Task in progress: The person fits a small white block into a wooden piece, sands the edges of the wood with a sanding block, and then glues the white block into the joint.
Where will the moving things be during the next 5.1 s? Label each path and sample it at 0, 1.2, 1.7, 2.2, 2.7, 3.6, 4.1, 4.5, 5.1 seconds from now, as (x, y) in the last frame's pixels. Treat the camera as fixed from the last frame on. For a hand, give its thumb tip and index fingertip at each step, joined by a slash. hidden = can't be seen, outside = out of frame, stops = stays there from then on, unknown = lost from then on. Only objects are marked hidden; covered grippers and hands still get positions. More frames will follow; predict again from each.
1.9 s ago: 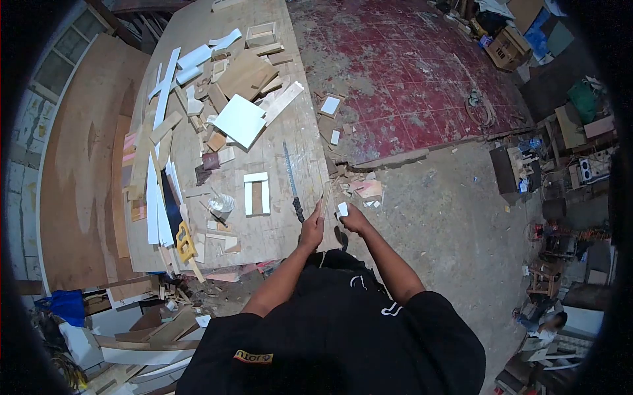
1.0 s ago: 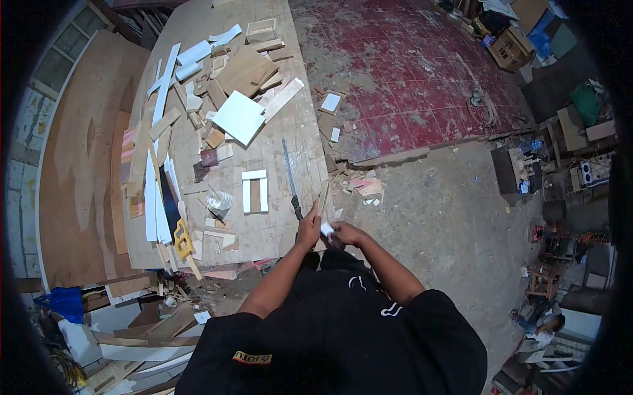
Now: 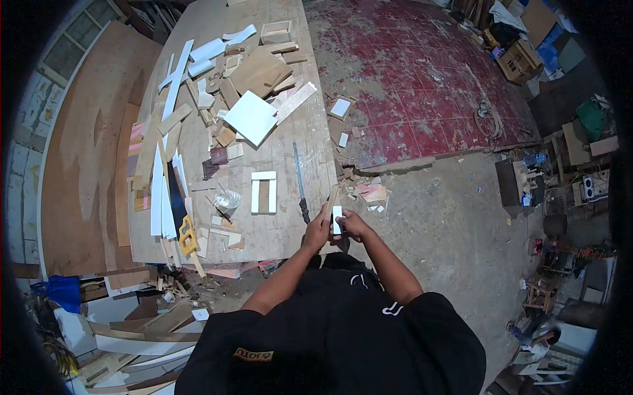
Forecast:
small white block: (337, 219) (350, 214) (354, 220) (348, 219) (338, 212) (335, 214) (335, 217) (338, 219) (337, 209)
right hand: (337, 216)/(334, 213) (350, 221)/(346, 216) (354, 222)/(347, 212) (348, 215)/(351, 216) (334, 220)/(335, 214) (331, 218)/(330, 216) (332, 220)/(330, 218) (337, 224)/(337, 225) (336, 217)/(339, 215)

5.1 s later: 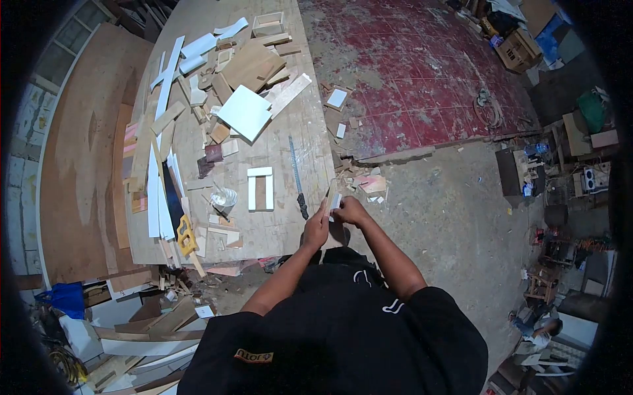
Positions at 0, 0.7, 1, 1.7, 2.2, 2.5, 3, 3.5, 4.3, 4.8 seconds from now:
small white block: (335, 204) (349, 162) (346, 200) (345, 209) (337, 216) (342, 200) (340, 222) (339, 202) (335, 218) (342, 214)
right hand: (334, 212)/(338, 210) (347, 171)/(349, 170) (340, 204)/(341, 201) (338, 208)/(337, 208) (333, 224)/(333, 222) (336, 208)/(337, 207) (336, 223)/(335, 223) (335, 208)/(336, 207) (331, 226)/(332, 224) (335, 215)/(335, 214)

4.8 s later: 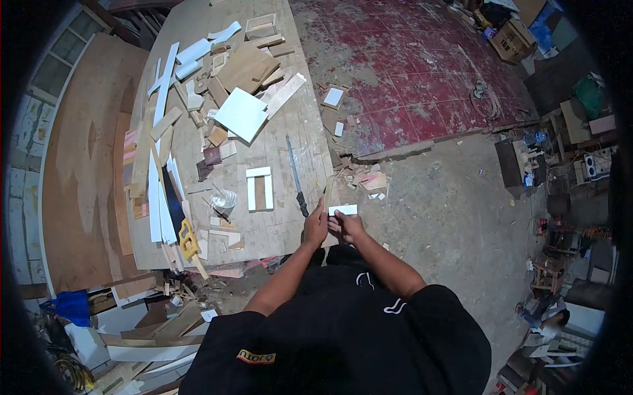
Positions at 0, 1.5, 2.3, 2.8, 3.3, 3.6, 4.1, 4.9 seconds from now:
small white block: (342, 210) (338, 221) (343, 204) (338, 223) (343, 195) (341, 212) (334, 214) (339, 226)
right hand: (335, 212)/(335, 211) (332, 226)/(333, 225) (337, 207)/(337, 205) (333, 228)/(335, 227) (337, 199)/(338, 197) (334, 212)/(333, 213) (331, 221)/(333, 219) (332, 229)/(332, 228)

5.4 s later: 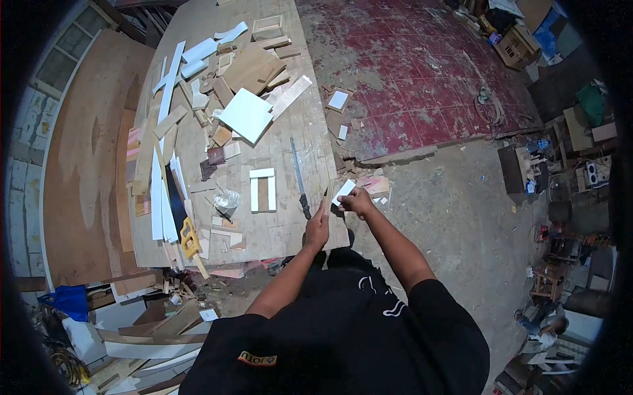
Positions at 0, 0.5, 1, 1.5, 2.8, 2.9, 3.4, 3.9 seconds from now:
small white block: (343, 193) (341, 227) (345, 193) (340, 227) (334, 214) (338, 200) (343, 224) (357, 167)
right hand: (337, 199)/(339, 198) (334, 230)/(334, 231) (338, 197)/(339, 197) (335, 234)/(335, 232) (333, 222)/(333, 219) (334, 206)/(335, 204) (335, 229)/(335, 228) (350, 168)/(351, 166)

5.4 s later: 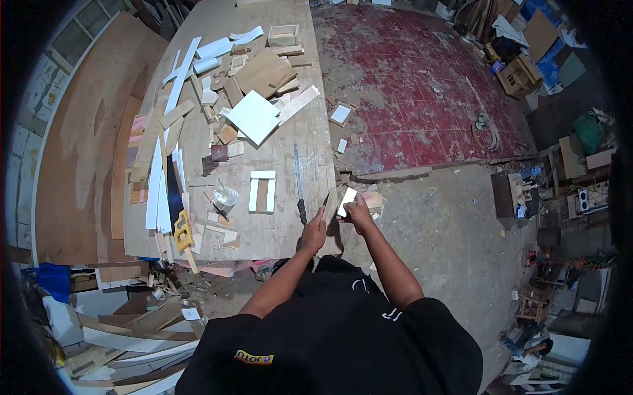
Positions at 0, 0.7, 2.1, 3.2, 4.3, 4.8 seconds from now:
small white block: (347, 201) (334, 218) (331, 238) (334, 206) (332, 225) (331, 215)
right hand: (345, 203)/(345, 200) (335, 210)/(333, 213) (329, 232)/(328, 237) (334, 202)/(335, 209) (331, 217)/(330, 221) (330, 213)/(333, 219)

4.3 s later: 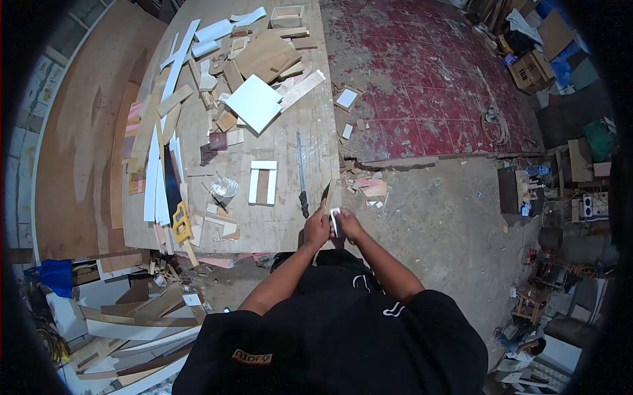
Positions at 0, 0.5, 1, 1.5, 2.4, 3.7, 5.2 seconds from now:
small white block: (335, 220) (334, 210) (336, 217) (335, 207) (334, 226) (337, 206) (334, 224)
right hand: (334, 212)/(333, 216) (333, 208)/(336, 214) (335, 208)/(333, 213) (332, 208)/(337, 214) (331, 224)/(336, 229) (336, 205)/(341, 211) (332, 225)/(337, 227)

